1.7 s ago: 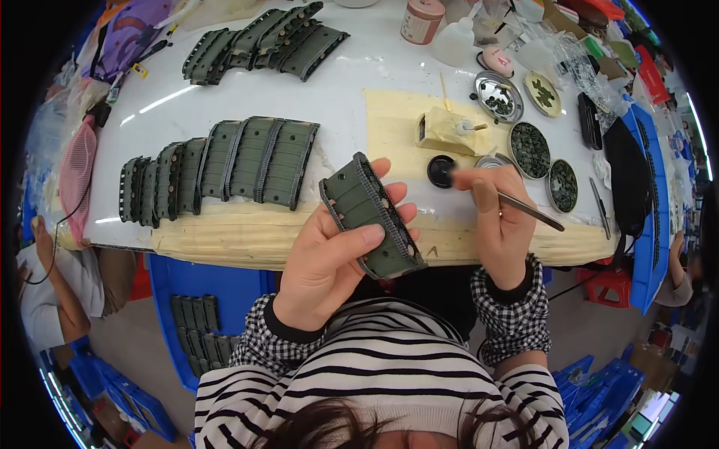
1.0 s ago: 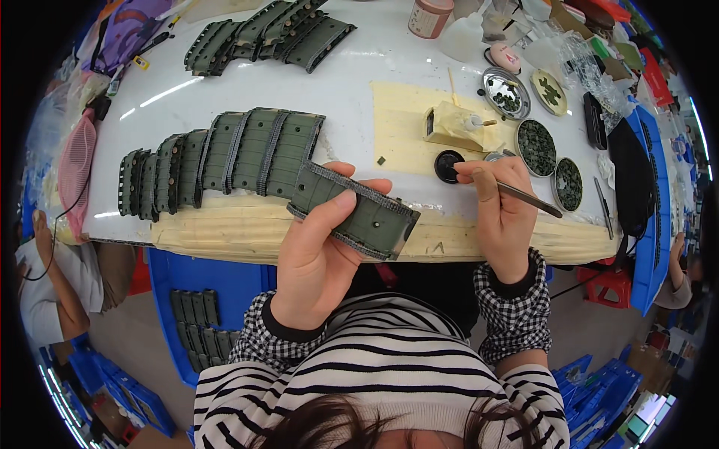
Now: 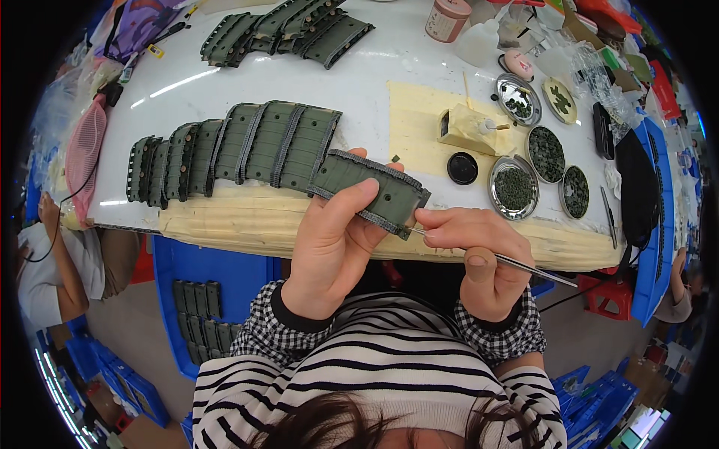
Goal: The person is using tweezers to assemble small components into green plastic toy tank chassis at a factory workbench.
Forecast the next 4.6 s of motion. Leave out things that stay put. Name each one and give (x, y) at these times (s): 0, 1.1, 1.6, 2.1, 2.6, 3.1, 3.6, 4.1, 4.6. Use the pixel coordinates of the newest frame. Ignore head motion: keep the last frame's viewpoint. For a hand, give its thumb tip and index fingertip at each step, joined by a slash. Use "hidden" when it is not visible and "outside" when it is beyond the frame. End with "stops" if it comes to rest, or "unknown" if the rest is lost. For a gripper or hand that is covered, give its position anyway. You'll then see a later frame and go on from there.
green toy tank chassis: (371, 193) (368, 196) (367, 196) (366, 196) (367, 196) (374, 176) (404, 161) (403, 162) (396, 186)
metal tweezers: (498, 258) (485, 274) (484, 272) (483, 274) (482, 274) (535, 260) (531, 281) (520, 275) (493, 292)
left hand: (364, 184)/(365, 152) (360, 188)/(362, 153) (360, 189)/(360, 153) (360, 189)/(360, 153) (361, 190)/(355, 154) (306, 164)/(363, 132) (343, 145)/(421, 148) (343, 147)/(421, 152) (328, 166)/(390, 148)
right hand: (451, 250)/(432, 232) (434, 263)/(424, 243) (436, 262)/(425, 241) (435, 262)/(424, 244) (437, 262)/(425, 244) (563, 283)/(501, 229) (537, 305)/(505, 236) (520, 292)/(490, 225) (444, 276)/(454, 232)

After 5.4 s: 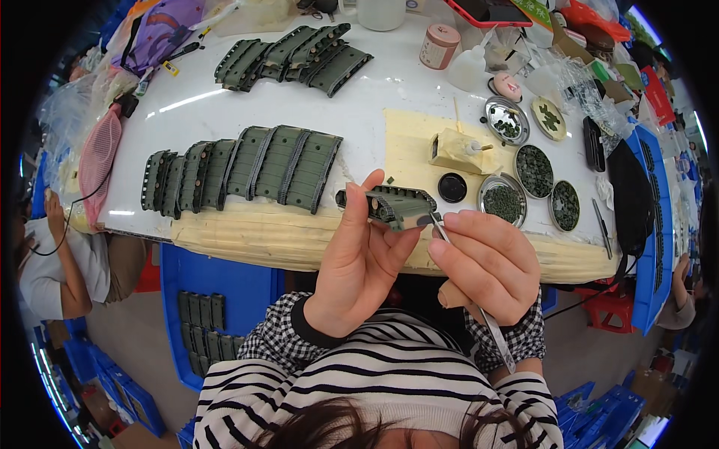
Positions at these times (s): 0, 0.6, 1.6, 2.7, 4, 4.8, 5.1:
green toy tank chassis: (391, 207) (387, 206) (402, 265) (403, 244) (415, 254) (418, 252) (412, 247)
metal tweezers: (474, 294) (523, 261) (553, 207) hidden (469, 285) (492, 279) (583, 226)
left hand: (335, 188)/(384, 174) (335, 201)/(367, 165) (405, 297)/(425, 246) (409, 269)/(412, 212) (417, 277)/(415, 240) (426, 279)/(429, 227) (416, 276)/(422, 221)
right hand: (426, 285)/(437, 242) (465, 290)/(484, 231) (554, 172)/(555, 164) (548, 176)/(550, 167) (455, 234)/(455, 216) (449, 246)/(452, 219) (562, 203)/(567, 196)

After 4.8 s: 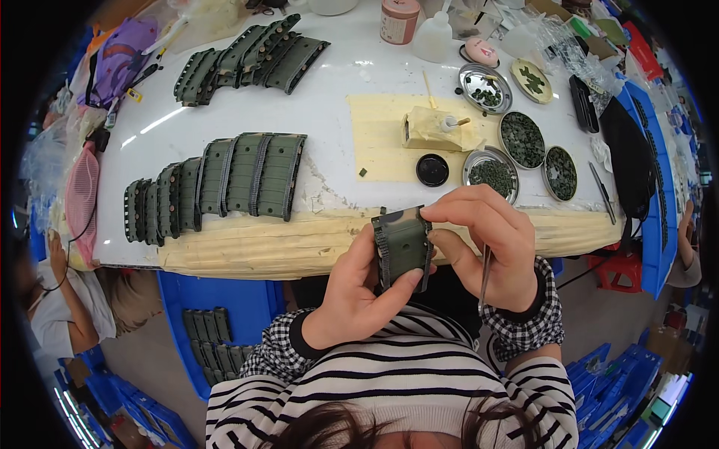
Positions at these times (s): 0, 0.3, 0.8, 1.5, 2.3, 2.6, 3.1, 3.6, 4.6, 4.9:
green toy tank chassis: (402, 247) (394, 243) (383, 244) (401, 250) (399, 258) (401, 259) (405, 258) (404, 254) (404, 254) (400, 241)
metal tweezers: (485, 269) (582, 195) (571, 167) (581, 236) (476, 279) (464, 286) (463, 286) (463, 293) (469, 281) (534, 229)
left hand: (414, 275)/(410, 218) (403, 274)/(402, 212) (395, 273)/(390, 207) (408, 278)/(405, 216) (398, 281)/(403, 215) (401, 278)/(410, 210) (406, 277)/(414, 207) (406, 274)/(411, 202) (406, 278)/(412, 210) (400, 270)/(399, 209)
right hand: (433, 237)/(432, 209) (557, 172)/(561, 164) (554, 163)/(559, 159) (519, 205)/(522, 192) (423, 235)/(424, 217) (427, 234)/(426, 213) (426, 232)/(428, 212) (417, 257)/(420, 224) (412, 253)/(414, 219) (470, 190)/(478, 169)

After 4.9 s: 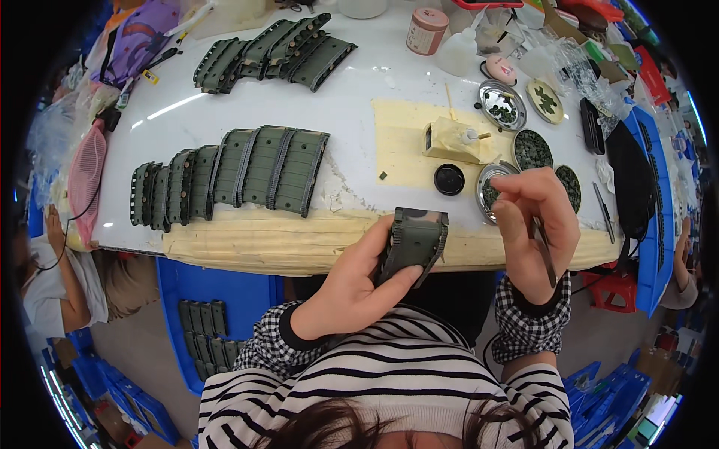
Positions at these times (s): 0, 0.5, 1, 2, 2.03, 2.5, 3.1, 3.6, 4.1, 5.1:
green toy tank chassis: (413, 245) (398, 251) (396, 261) (393, 261) (393, 261) (391, 257) (393, 267) (391, 265) (394, 266) (392, 251)
metal tweezers: (543, 241) (514, 171) (538, 245) (551, 187) (546, 184) (519, 271) (507, 287) (499, 282) (496, 280) (537, 267)
glue needle with wooden handle: (482, 136) (484, 133) (475, 211) (505, 140) (502, 136) (475, 125) stops
left hand: (411, 273)/(415, 213) (351, 208)/(426, 220) (364, 205)/(437, 221) (362, 210)/(431, 222) (362, 210)/(431, 222) (354, 215)/(420, 226) (381, 236)/(423, 234) (380, 234)/(421, 234) (386, 236)/(424, 235) (397, 261)/(407, 225)
right hand: (486, 201)/(496, 182) (483, 145)/(490, 129) (493, 203)/(488, 191) (522, 140)/(521, 137) (515, 137)/(516, 132) (466, 231)/(473, 202) (466, 306)/(475, 258) (456, 298)/(462, 253) (455, 291)/(459, 249) (493, 287)/(513, 239)

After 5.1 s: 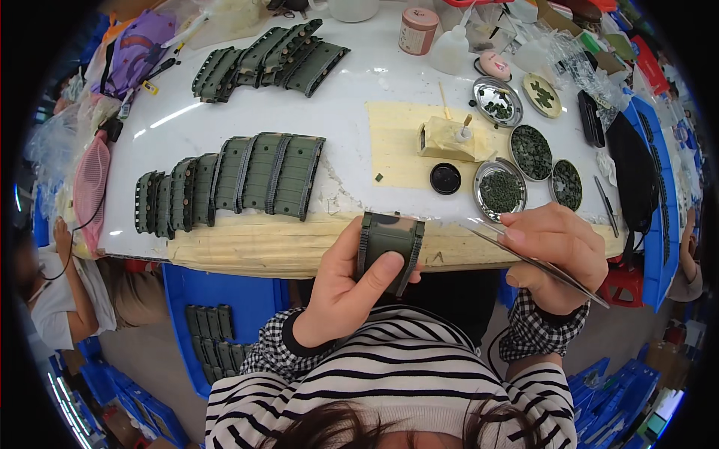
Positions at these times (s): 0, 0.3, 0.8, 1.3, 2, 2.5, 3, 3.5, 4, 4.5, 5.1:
green toy tank chassis: (389, 251) (389, 239) (404, 249) (405, 251) (377, 210) (392, 213) (394, 212) (383, 236) (398, 241) (406, 249) (288, 207)
metal tweezers: (535, 264) (528, 270) (505, 267) (510, 262) (535, 173) (496, 202) (502, 201) (494, 150) (495, 239) (488, 256) (549, 228)
glue needle with wooden handle: (466, 122) (466, 122) (466, 122) (466, 122) (478, 128) (432, 211) (435, 208) (464, 130) (462, 123) stops
left hand: (394, 261)/(403, 225) (394, 246)/(397, 217) (362, 238)/(416, 214) (368, 235)/(427, 227) (390, 227)/(385, 183) (404, 229)/(394, 185) (401, 228)/(395, 185) (342, 202)/(410, 211) (355, 215)/(415, 226) (375, 232)/(427, 235) (329, 220)/(275, 179)
right hand: (491, 285)/(508, 236) (477, 289)/(494, 241) (467, 326)/(458, 255) (477, 281)/(474, 217) (495, 131)/(504, 119) (444, 193)/(446, 187) (454, 185)/(455, 180) (471, 131)/(478, 120) (452, 248)/(467, 191) (428, 277)/(422, 235) (538, 232)/(511, 205)

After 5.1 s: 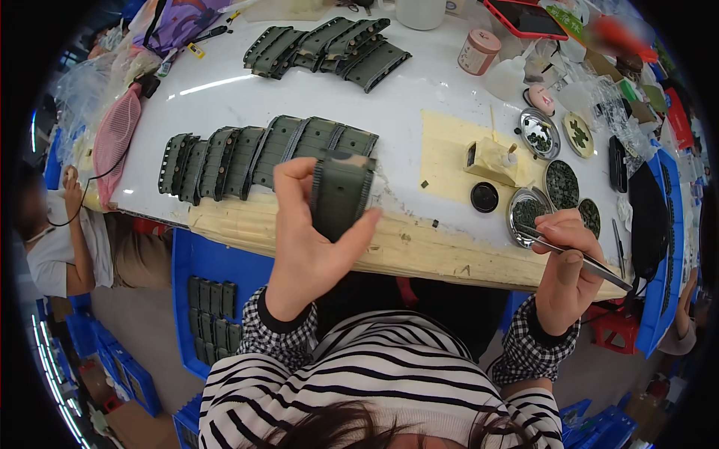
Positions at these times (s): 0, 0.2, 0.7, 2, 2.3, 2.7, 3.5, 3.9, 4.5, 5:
green toy tank chassis: (342, 195) (247, 159) (240, 150) (254, 156) stops
metal tweezers: (575, 257) (573, 262) (583, 261) (579, 262) (569, 255) (558, 229) (561, 226) (549, 269) (527, 290) (510, 305)
green toy tank chassis: (255, 48) (255, 48) (255, 48) (198, 49) (206, 104) (409, 212) (432, 234) (454, 245) (449, 249) (450, 250)
left hand: (373, 215)/(327, 165) (273, 161)/(236, 136) (250, 153)/(224, 130) (186, 38)/(202, 39) (172, 106)/(204, 85) (407, 214)/(402, 169) (426, 227)/(433, 239) (451, 227)/(462, 246) (443, 221)/(446, 253) (441, 220)/(448, 251)
right hand: (567, 259)/(545, 232) (555, 263)/(538, 238) (569, 261)/(554, 237) (555, 250)/(556, 232) (545, 236)/(547, 222) (526, 214)/(528, 206) (531, 210)/(531, 201) (496, 267)/(496, 246) (475, 297)/(480, 256) (459, 309)/(465, 263)

